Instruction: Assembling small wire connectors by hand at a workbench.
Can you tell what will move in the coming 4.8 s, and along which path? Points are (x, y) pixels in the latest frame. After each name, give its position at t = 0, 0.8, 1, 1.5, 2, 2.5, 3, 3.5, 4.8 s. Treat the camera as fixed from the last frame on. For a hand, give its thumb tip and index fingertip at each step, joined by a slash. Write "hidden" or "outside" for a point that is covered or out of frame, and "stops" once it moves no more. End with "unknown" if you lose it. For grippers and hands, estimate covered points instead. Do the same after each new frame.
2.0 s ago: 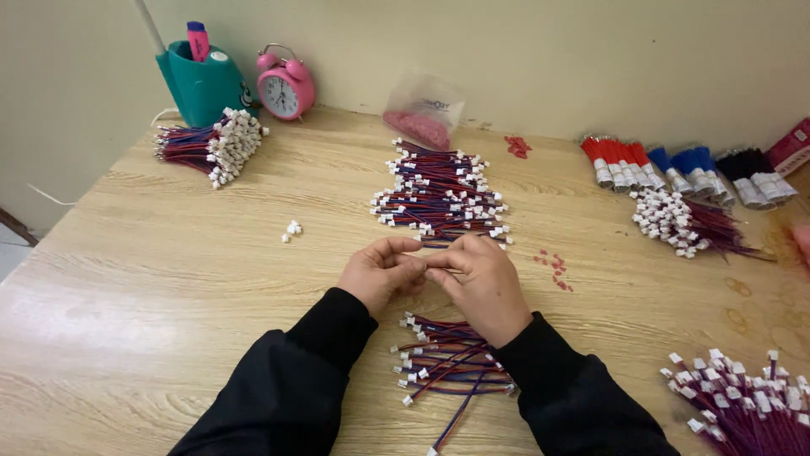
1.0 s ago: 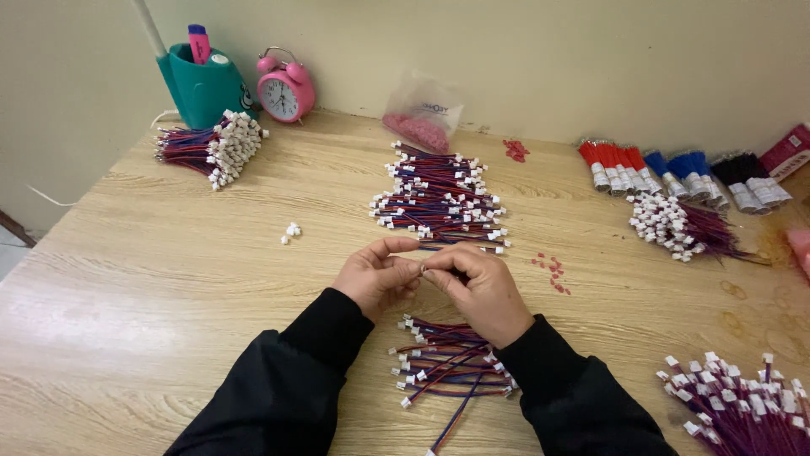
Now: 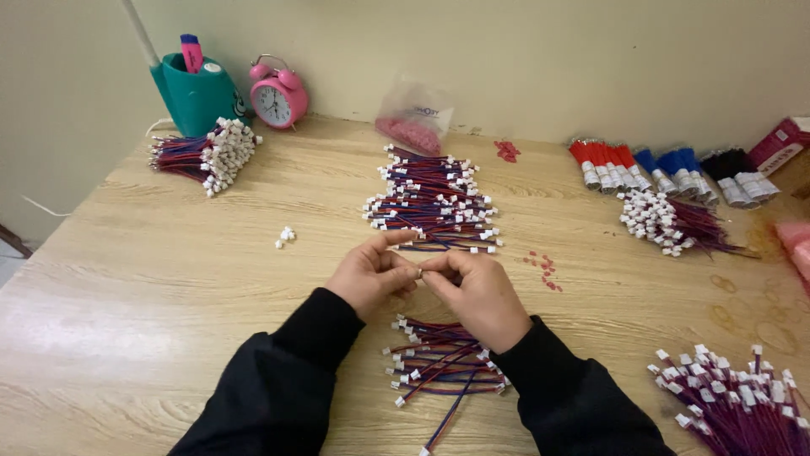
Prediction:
red and blue wire with white connectors: (440, 274) (446, 325) (446, 325) (446, 325) (446, 325) hidden hidden hidden hidden
red and blue wire with white connectors: (449, 248) (425, 255) (439, 265) (414, 255) (414, 258) (426, 260) (430, 263) (431, 262) (448, 312)
left hand: (417, 273)/(416, 238) (397, 260)/(394, 251) (408, 274)/(406, 266) (394, 249)/(394, 250) (401, 249)/(395, 241) (401, 253)/(399, 240) (401, 256)/(399, 240) (405, 256)/(404, 237) (412, 286)/(413, 275)
right hand: (425, 275)/(418, 264) (564, 291)/(566, 285) (556, 287)/(560, 286) (571, 275)/(573, 275) (434, 274)/(431, 257) (404, 264)/(401, 253) (401, 265)/(399, 254) (412, 261)/(406, 254) (479, 295)/(492, 289)

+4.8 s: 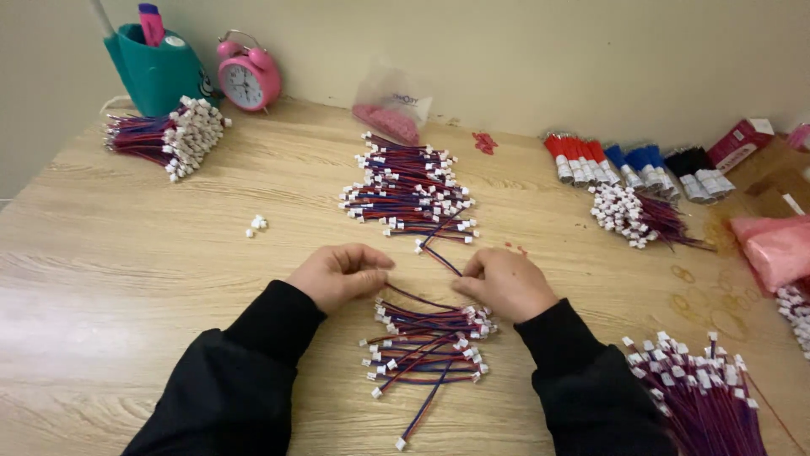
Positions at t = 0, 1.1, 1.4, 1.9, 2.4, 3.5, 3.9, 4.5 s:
red and blue wire with white connectors: (449, 265) (418, 256) (416, 254) (417, 257) (417, 258) (415, 260) (415, 260) (407, 256)
left hand: (388, 276)/(389, 265) (390, 254)/(391, 246) (374, 251)/(377, 243) (377, 254)/(381, 247) (378, 254)/(382, 246) (380, 255)/(383, 248) stops
right hand: (455, 285)/(468, 279) (452, 256)/(444, 248) (557, 259)/(549, 253) (535, 274)/(523, 271) (521, 277)/(519, 273) (517, 283)/(516, 278) (509, 284)/(511, 283) (429, 248)/(425, 244)

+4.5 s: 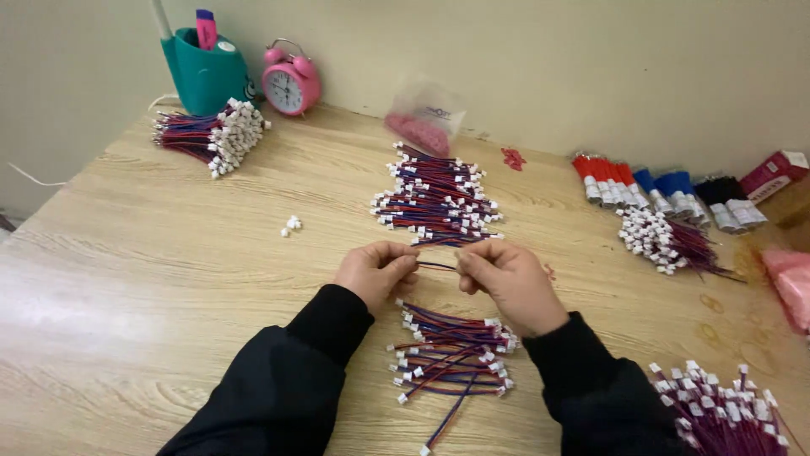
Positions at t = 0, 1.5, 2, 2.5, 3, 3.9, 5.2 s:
red and blue wire with white connectors: (437, 266) (425, 267) (446, 269) (447, 271) (445, 273) (447, 272) (447, 315)
left hand: (414, 261)/(415, 253) (405, 262)/(408, 249) (416, 265)/(414, 246) (418, 265)/(415, 247) (419, 263)/(413, 246) (419, 262)/(416, 249) (401, 255)/(399, 235)
right hand: (461, 259)/(456, 255) (434, 268)/(427, 258) (433, 261)/(432, 252) (431, 266)/(431, 258) (429, 264)/(428, 261) (432, 263)/(428, 258) (464, 248)/(463, 240)

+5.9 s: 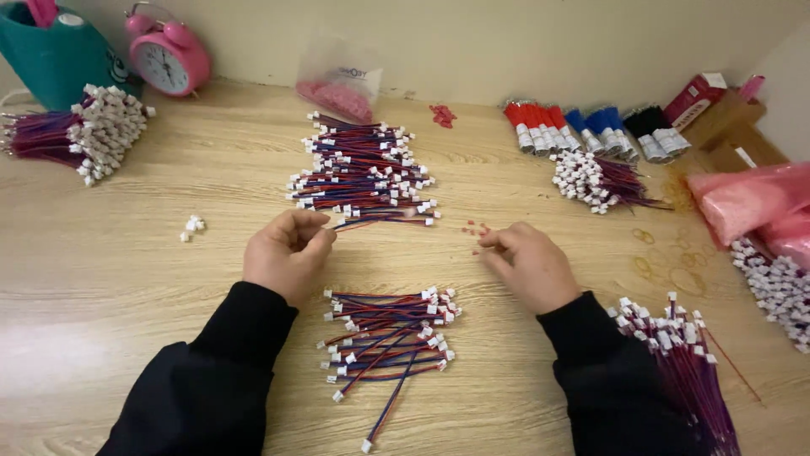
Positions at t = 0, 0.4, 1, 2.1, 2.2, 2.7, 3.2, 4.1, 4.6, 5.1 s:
red and blue wire with white connectors: (362, 223) (371, 236) (357, 242) (372, 239) (371, 241) (369, 242) (373, 249) (380, 283) stops
red and blue wire with white connectors: hidden hidden hidden hidden hidden hidden hidden (384, 216) (383, 229) (369, 239)
left hand: (331, 234)/(327, 221) (343, 246)/(342, 236) (348, 246)/(351, 233) (344, 246)/(336, 227) (344, 246)/(336, 227) (340, 242)/(333, 223) (346, 249)/(343, 226) (334, 246)/(328, 217) (338, 239)/(332, 214) (346, 245)/(346, 235)
right hand: (486, 257)/(481, 243) (469, 248)/(479, 248) (366, 248)/(355, 232) (345, 247)/(338, 226) (346, 245)/(343, 234) (345, 242)/(335, 239) (348, 254)/(344, 247) (382, 223)/(388, 220) (381, 221)/(386, 216) (368, 245)/(373, 241)

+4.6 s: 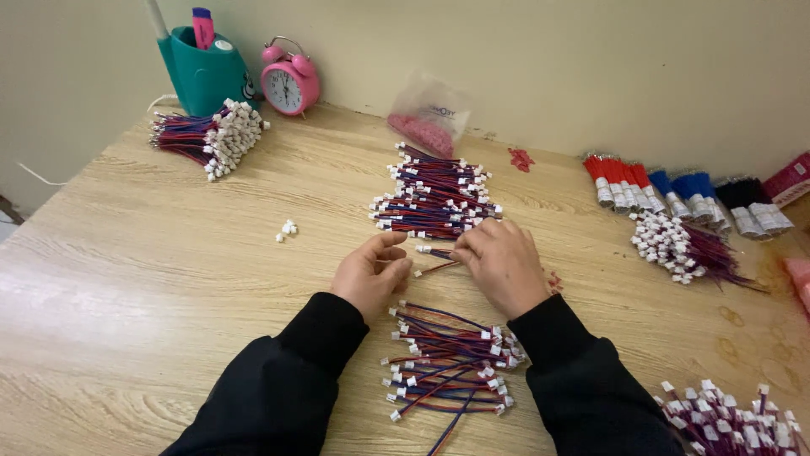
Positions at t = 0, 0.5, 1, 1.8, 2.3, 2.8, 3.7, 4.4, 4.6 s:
red and blue wire with white connectors: (456, 262) (442, 270) (446, 276) (448, 280) (450, 280) (449, 282) (436, 266) (438, 274) (438, 273)
left hand: (409, 264)/(407, 240) (417, 271)/(417, 262) (410, 272)/(411, 262) (414, 274)/(413, 266) (413, 273)/(414, 265) (412, 266)/(415, 262) (410, 263)/(408, 247) stops
right hand: (455, 254)/(460, 250) (444, 276)/(448, 273) (582, 302)/(567, 301) (531, 276)/(533, 271) (534, 270)/(535, 265) (525, 275)/(531, 279) (423, 264)/(418, 257) (416, 270)/(412, 265) (419, 271)/(414, 266)

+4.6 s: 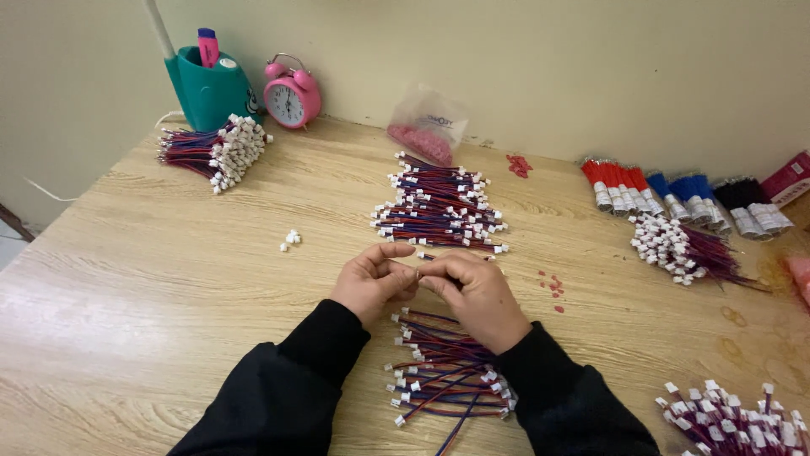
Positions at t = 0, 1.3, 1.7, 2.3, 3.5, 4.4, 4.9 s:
red and blue wire with white connectors: (440, 279) (443, 313) stops
red and blue wire with white connectors: hidden (444, 273) (442, 250) (447, 280) (449, 284) (448, 279) (437, 271)
left hand: (414, 275)/(411, 252) (425, 285)/(422, 271) (413, 260)/(416, 252) (418, 268)/(416, 261) (423, 271)/(421, 263) (423, 268)/(422, 260) (422, 265)/(420, 256)
right hand: (421, 276)/(416, 272) (462, 271)/(462, 266) (557, 265)/(557, 262) (554, 260)/(554, 260) (531, 273)/(537, 277) (469, 269)/(467, 255) (446, 280)/(446, 260)

